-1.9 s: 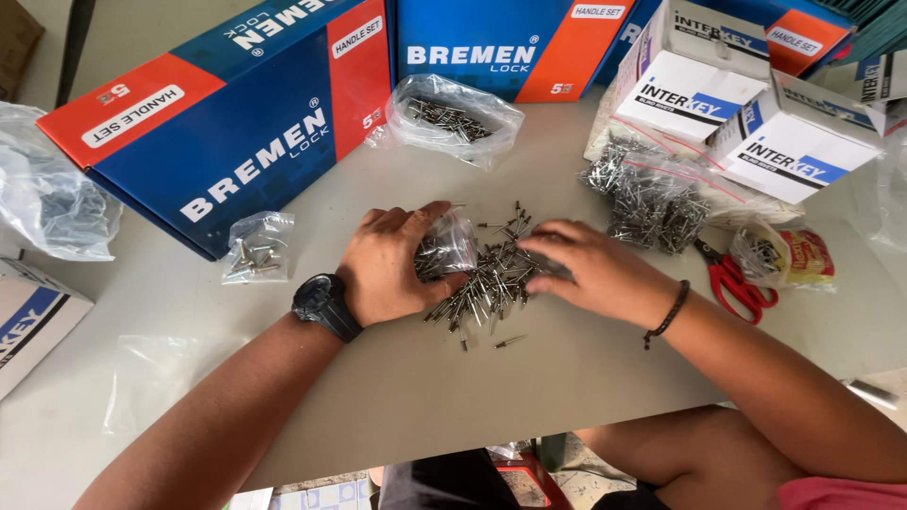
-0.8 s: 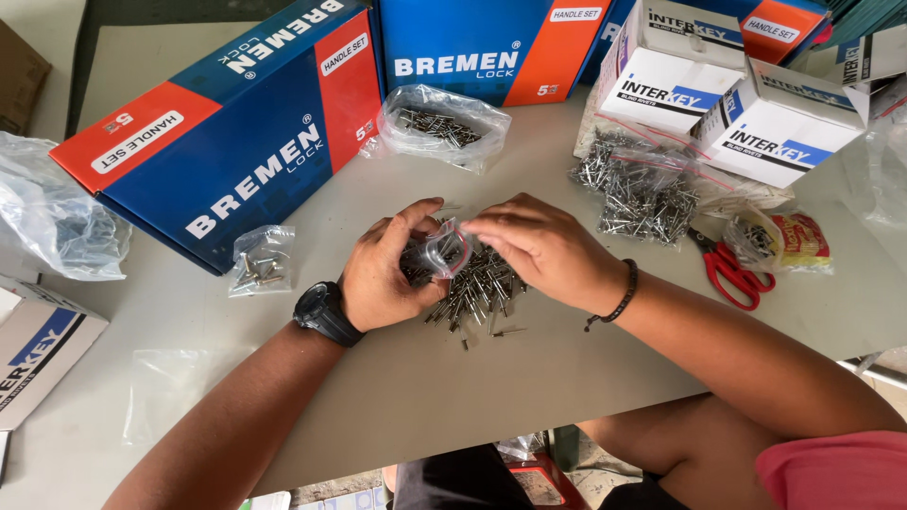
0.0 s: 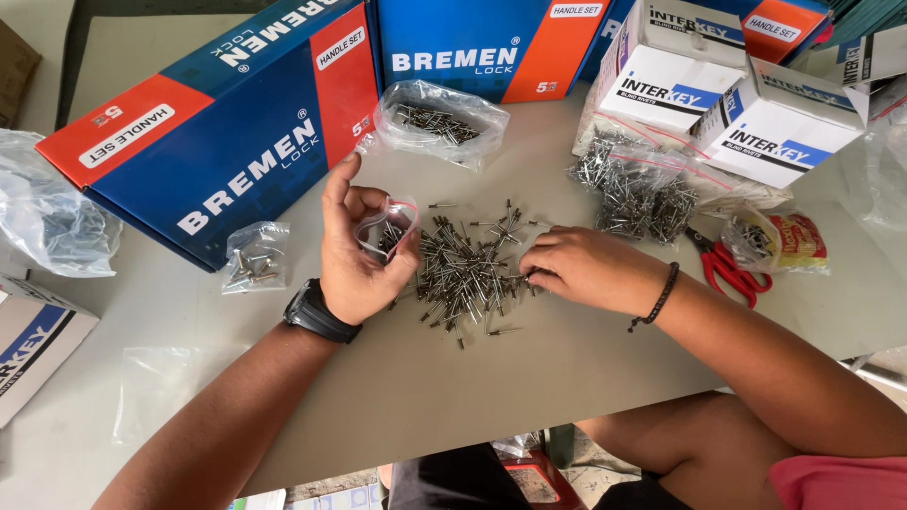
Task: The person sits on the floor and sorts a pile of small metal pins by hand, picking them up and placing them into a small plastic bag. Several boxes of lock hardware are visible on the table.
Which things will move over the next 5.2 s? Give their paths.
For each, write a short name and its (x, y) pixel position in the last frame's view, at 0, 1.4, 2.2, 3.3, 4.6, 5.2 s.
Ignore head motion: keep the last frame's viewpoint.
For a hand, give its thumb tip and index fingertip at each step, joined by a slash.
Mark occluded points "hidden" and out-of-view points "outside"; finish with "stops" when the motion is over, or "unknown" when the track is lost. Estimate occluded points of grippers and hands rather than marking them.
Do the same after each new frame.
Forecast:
small clear zip bag of pins with red seal: (387, 231) (401, 234) (435, 244) (426, 244) (445, 249) (432, 244)
left hand: (413, 234)/(353, 160) (430, 240)/(370, 158) (440, 271)/(428, 185) (441, 263)/(411, 176) (443, 277)/(438, 189) (433, 265)/(412, 179)
right hand: (529, 278)/(531, 275) (519, 264)/(516, 231) (534, 257)/(519, 244) (496, 233)/(487, 206) (499, 294)/(494, 259) (507, 235)/(498, 225)

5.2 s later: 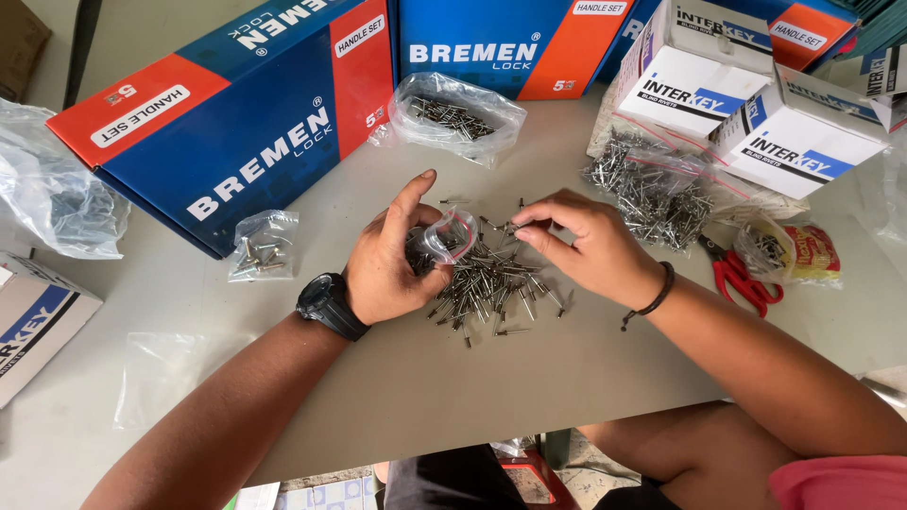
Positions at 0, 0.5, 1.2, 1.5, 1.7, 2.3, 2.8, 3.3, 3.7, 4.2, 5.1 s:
small clear zip bag of pins with red seal: (445, 239) (450, 244) (417, 226) (427, 230) (430, 235) (451, 240) (440, 236) (441, 240) (459, 249) (442, 239) (456, 248)
left hand: (444, 261)/(429, 173) (451, 266)/(440, 175) (431, 237)/(386, 154) (439, 247)/(401, 161) (445, 252)/(409, 166) (446, 261)/(446, 181) (442, 253)/(425, 173) (445, 257)/(423, 172) (451, 271)/(456, 190) (443, 260)/(426, 174) (452, 271)/(456, 194)
right hand: (522, 234)/(513, 223) (529, 282)/(523, 238) (508, 261)/(499, 258) (519, 224)/(504, 217) (481, 207)/(463, 184) (498, 273)/(495, 269) (521, 229)/(515, 219) (514, 203)/(499, 192) (514, 274)/(508, 263) (518, 244)/(513, 235) (497, 273)/(494, 224)

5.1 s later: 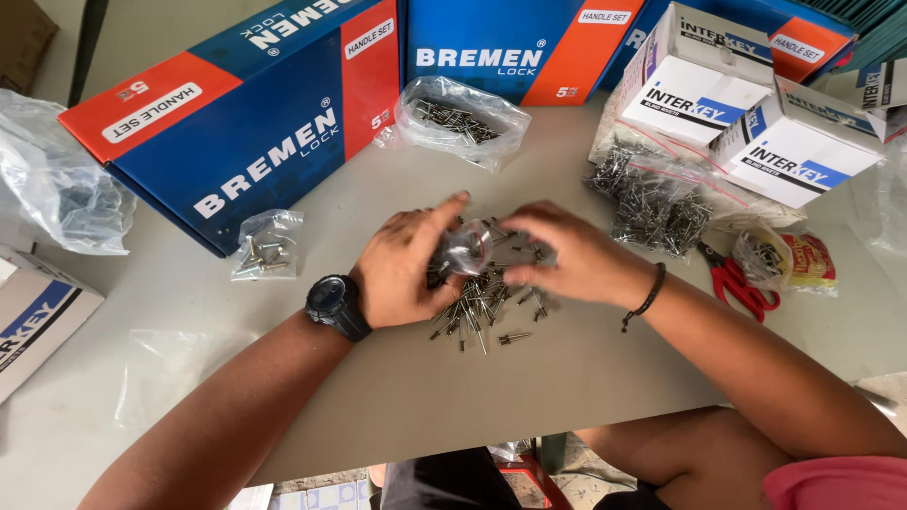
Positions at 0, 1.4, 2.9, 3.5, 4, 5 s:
left hand: (457, 273)/(463, 197) (452, 267)/(446, 184) (451, 269)/(448, 185) (458, 282)/(471, 209) (454, 270)/(457, 191) (455, 270)/(469, 203)
right hand: (502, 276)/(499, 227) (536, 235)/(530, 230) (526, 243)/(522, 237) (527, 242)/(522, 239) (545, 244)/(538, 241) (492, 241)/(476, 225)

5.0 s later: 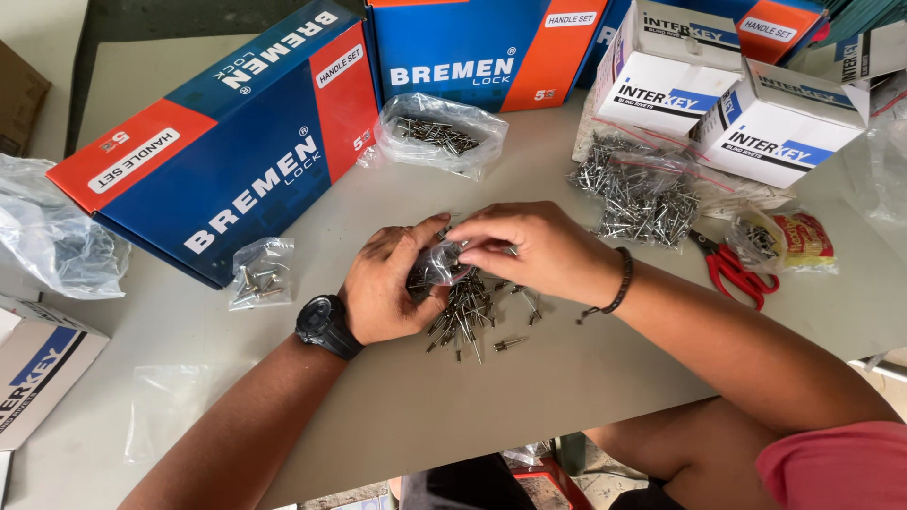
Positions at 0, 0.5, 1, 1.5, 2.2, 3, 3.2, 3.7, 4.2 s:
small clear zip bag of pins with red seal: (438, 265) (456, 271) (383, 233) (378, 231) (373, 219) (360, 213) (361, 216) (364, 216) (405, 233)
pile of loose metal pins: (468, 305) (468, 305) (468, 305) (468, 305) (468, 305) (451, 280) (452, 286) (462, 277) (462, 277)
left hand: (441, 282)/(447, 216) (458, 288)/(454, 235) (372, 207)/(395, 193) (352, 200)/(382, 190) (406, 225)/(389, 192) (403, 222)/(372, 184) (405, 225)/(375, 185) (410, 227)/(379, 184) (430, 239)/(414, 208)
right hand: (472, 251)/(455, 237) (525, 283)/(525, 256) (535, 267)/(534, 260) (529, 273)/(524, 266) (536, 270)/(536, 269) (457, 315)/(425, 278) (462, 289)/(441, 274) (578, 235)/(591, 226) (538, 238)/(530, 233)

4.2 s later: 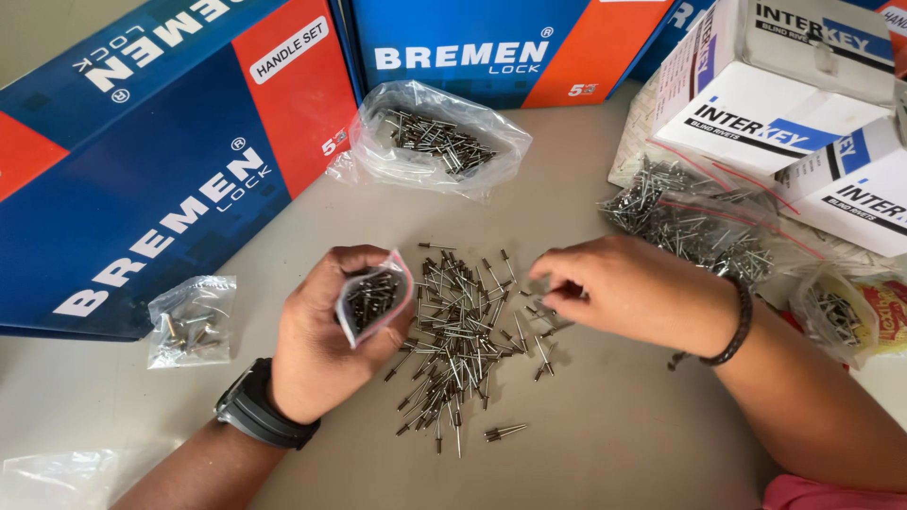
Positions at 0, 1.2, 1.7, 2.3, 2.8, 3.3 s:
small clear zip bag of pins with red seal: (376, 299) (372, 281) (365, 272) (360, 275) (378, 294) (370, 288)
left hand: (410, 306)/(391, 264) (405, 300)/(380, 251) (393, 295)/(381, 260) (397, 297)/(387, 266) (414, 319)/(401, 279) (405, 307)/(392, 277)
right hand: (556, 296)/(545, 288) (482, 258)/(485, 222) (442, 336)/(462, 318) (444, 312)/(427, 298) (411, 298)/(387, 265) (426, 259)/(411, 236)

